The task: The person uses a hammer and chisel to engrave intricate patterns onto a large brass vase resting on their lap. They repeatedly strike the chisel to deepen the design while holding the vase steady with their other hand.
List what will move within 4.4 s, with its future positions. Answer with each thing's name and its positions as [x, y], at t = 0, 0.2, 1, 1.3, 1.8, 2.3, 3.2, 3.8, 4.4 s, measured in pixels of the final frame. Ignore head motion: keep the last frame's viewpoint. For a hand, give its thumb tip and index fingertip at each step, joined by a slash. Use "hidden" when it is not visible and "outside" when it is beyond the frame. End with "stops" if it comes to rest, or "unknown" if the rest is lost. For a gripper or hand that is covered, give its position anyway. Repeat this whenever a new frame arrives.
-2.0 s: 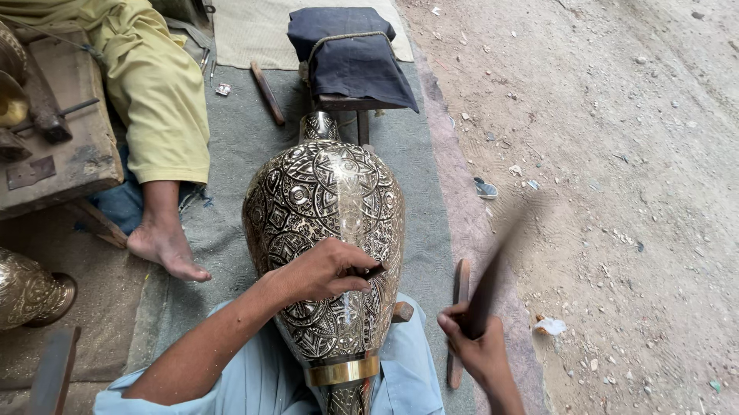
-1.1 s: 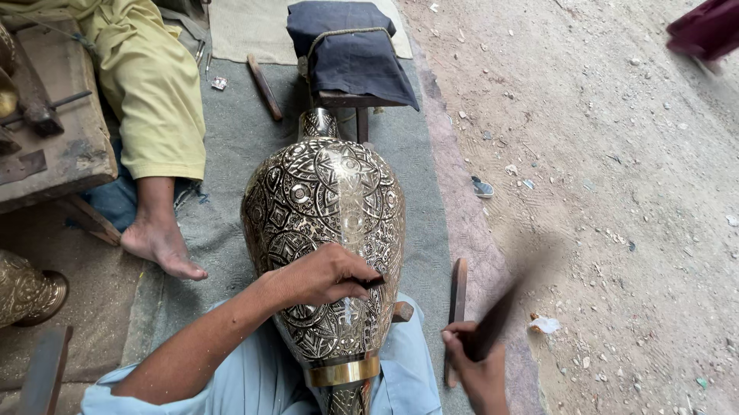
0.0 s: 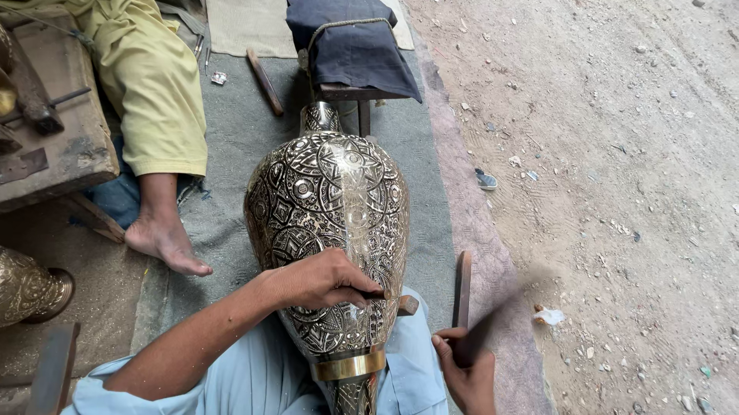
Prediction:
large engraved brass vase: [330, 240] [330, 240] [330, 240] [330, 240] [329, 277] [334, 303] [338, 240] stops
small metal chisel: [374, 295] [374, 295] [248, 229] [237, 264] hidden hidden [192, 359] [320, 241] [406, 263]
long wooden mallet stick: [487, 322] [459, 336] [485, 324] [436, 358] [437, 369] [439, 382] [439, 382] [448, 379] [578, 379]
left hand: [366, 308]/[384, 297] [362, 309]/[382, 296] [254, 235]/[261, 230] [251, 253]/[254, 254] [265, 267]/[276, 271] [226, 278]/[265, 268] [206, 355]/[197, 337] [329, 248]/[325, 245] [396, 280]/[417, 268]
right hand: [440, 341]/[443, 337] [438, 344]/[442, 339] [442, 353]/[450, 351] [429, 385]/[446, 380] [388, 378]/[405, 363] [398, 404]/[418, 383] [429, 397]/[450, 383] [438, 401]/[452, 395] [485, 349]/[484, 354]

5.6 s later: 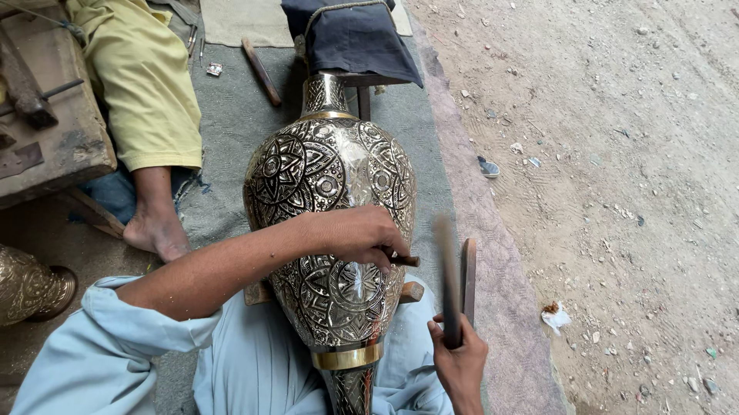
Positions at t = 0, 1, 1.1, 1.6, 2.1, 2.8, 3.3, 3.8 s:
small metal chisel: [403, 261] [398, 258] [397, 260] [390, 254] [390, 251] [382, 253] [380, 250] [370, 250]
long wooden mallet stick: [449, 285] [485, 288] [431, 281] [488, 268] [416, 264] [473, 263] [397, 264] [455, 248]
left hand: [384, 274]/[399, 263] [381, 274]/[405, 261] [379, 273]/[401, 261] [380, 270]/[402, 256] [380, 266]/[397, 252] [375, 267]/[390, 254] [374, 267]/[388, 252] [369, 268]/[378, 253]
right hand: [428, 326]/[437, 323] [440, 323]/[447, 322] [439, 325]/[446, 322] [444, 313]/[448, 310] [446, 315]/[451, 310] [446, 305]/[450, 298] [451, 306]/[455, 293] [449, 293]/[454, 285]

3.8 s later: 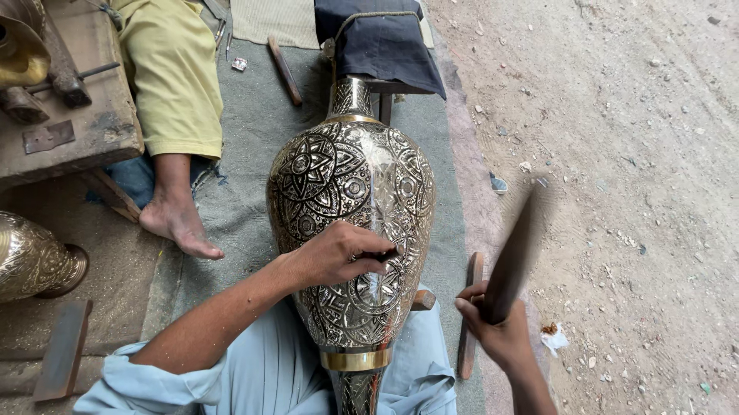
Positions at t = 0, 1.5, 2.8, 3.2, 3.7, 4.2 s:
small metal chisel: [387, 252] [371, 250] [375, 256] [369, 255] [365, 253] [358, 257]
long wooden mallet stick: [513, 257] [507, 252] [441, 250] [426, 255] [455, 237] [427, 257]
left hand: [384, 270]/[395, 256] [378, 262]/[378, 252] [375, 272]/[383, 257] [373, 272]/[377, 258] [369, 272]/[370, 260] [364, 272]/[361, 259]
right hand: [459, 303]/[463, 295] [487, 288]/[501, 281] [454, 277]/[457, 266] [460, 282]/[462, 273] [473, 279]/[465, 258] [475, 285]/[464, 268]

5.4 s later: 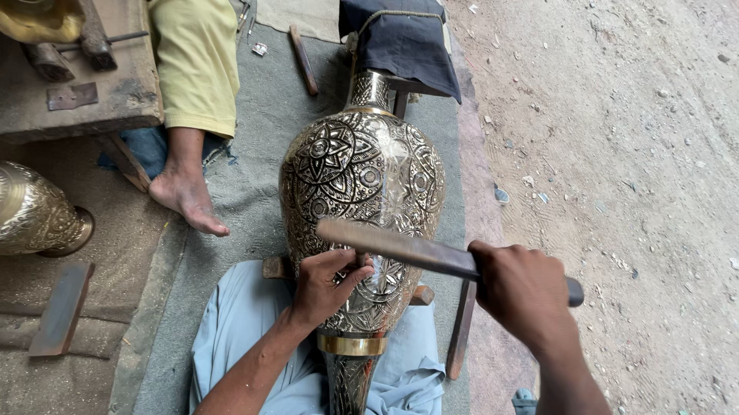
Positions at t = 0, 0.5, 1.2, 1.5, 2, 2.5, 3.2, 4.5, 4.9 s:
small metal chisel: [360, 258] [354, 258] [347, 277] [350, 269] [341, 290] [341, 289] hidden [431, 232] [430, 240]
long wooden mallet stick: [430, 256] [425, 247] [423, 268] [405, 251] [404, 273] [380, 263] [363, 308] [448, 285] [467, 293]
left hand: [369, 269]/[367, 258] [367, 270]/[368, 258] [362, 275]/[359, 263] [365, 275]/[362, 266] [360, 281]/[358, 269] [360, 283]/[358, 271] [359, 291]/[355, 275] [418, 247]/[439, 239] [415, 251]/[437, 245]
right hand: [480, 268]/[472, 265] [477, 270]/[462, 265] [462, 273]/[460, 269] [452, 268]/[446, 259] [459, 278]/[454, 274] [448, 280]/[436, 267] [461, 290]/[447, 270] [429, 325]/[437, 325] [436, 313]/[443, 311]

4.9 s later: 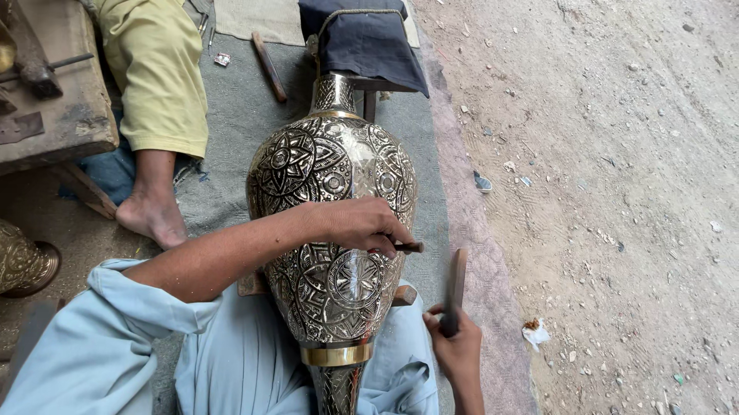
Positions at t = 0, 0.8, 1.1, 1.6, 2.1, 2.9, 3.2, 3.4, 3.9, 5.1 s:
small metal chisel: [408, 247] [408, 253] [404, 249] [402, 245] [400, 249] [394, 242] [395, 244] [395, 245] [385, 243] [380, 250]
long wooden mallet stick: [454, 294] [441, 273] [498, 292] [443, 271] [495, 287] [505, 279] [443, 260] [443, 259] [536, 271] [522, 250]
left hand: [393, 259]/[415, 250] [388, 263]/[406, 256] [386, 260]/[401, 251] [383, 260]/[404, 252] [381, 257]/[396, 252] [379, 257]/[399, 247] [380, 260]/[394, 251] [378, 260]/[392, 250] [376, 257]/[392, 246] [372, 263]/[389, 251]
right hand: [424, 317]/[431, 314] [429, 311]/[437, 307] [433, 305]/[437, 303] [432, 308]/[438, 308] [430, 300]/[434, 297] [436, 304]/[441, 303] [436, 306]/[445, 304] [441, 299]/[450, 295] [437, 302]/[437, 298] [437, 286]/[441, 286]

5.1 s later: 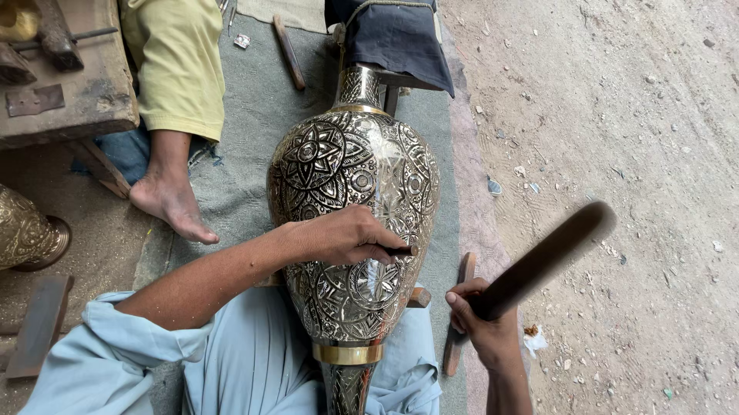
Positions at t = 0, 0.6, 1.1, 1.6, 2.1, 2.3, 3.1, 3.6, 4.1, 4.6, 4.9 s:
small metal chisel: [397, 251] [393, 246] [387, 246] [384, 244] [381, 242] [372, 248] [345, 220] [353, 227] [368, 240] [366, 246] [365, 246]
long wooden mallet stick: [540, 263] [501, 261] [466, 253] [489, 256] [440, 237] [429, 250] [575, 257] [554, 229] [547, 219] [415, 238] [435, 230]
left hand: [389, 264]/[406, 254] [387, 262]/[405, 249] [385, 262]/[399, 251] [382, 260]/[397, 244] [377, 260]/[390, 244] [374, 262]/[386, 246] [352, 237]/[353, 224] [366, 250]/[361, 242] [371, 259]/[379, 242] [371, 264]/[376, 247] [367, 264]/[374, 248]
right hand: [451, 292]/[453, 291] [452, 300]/[456, 299] [452, 290]/[459, 282] [464, 282]/[469, 278] [463, 283]/[471, 274] [474, 288]/[469, 268] [470, 286]/[470, 283] [456, 270]/[465, 274] [462, 270]/[465, 267] [474, 282]/[464, 268] [482, 286]/[471, 272]

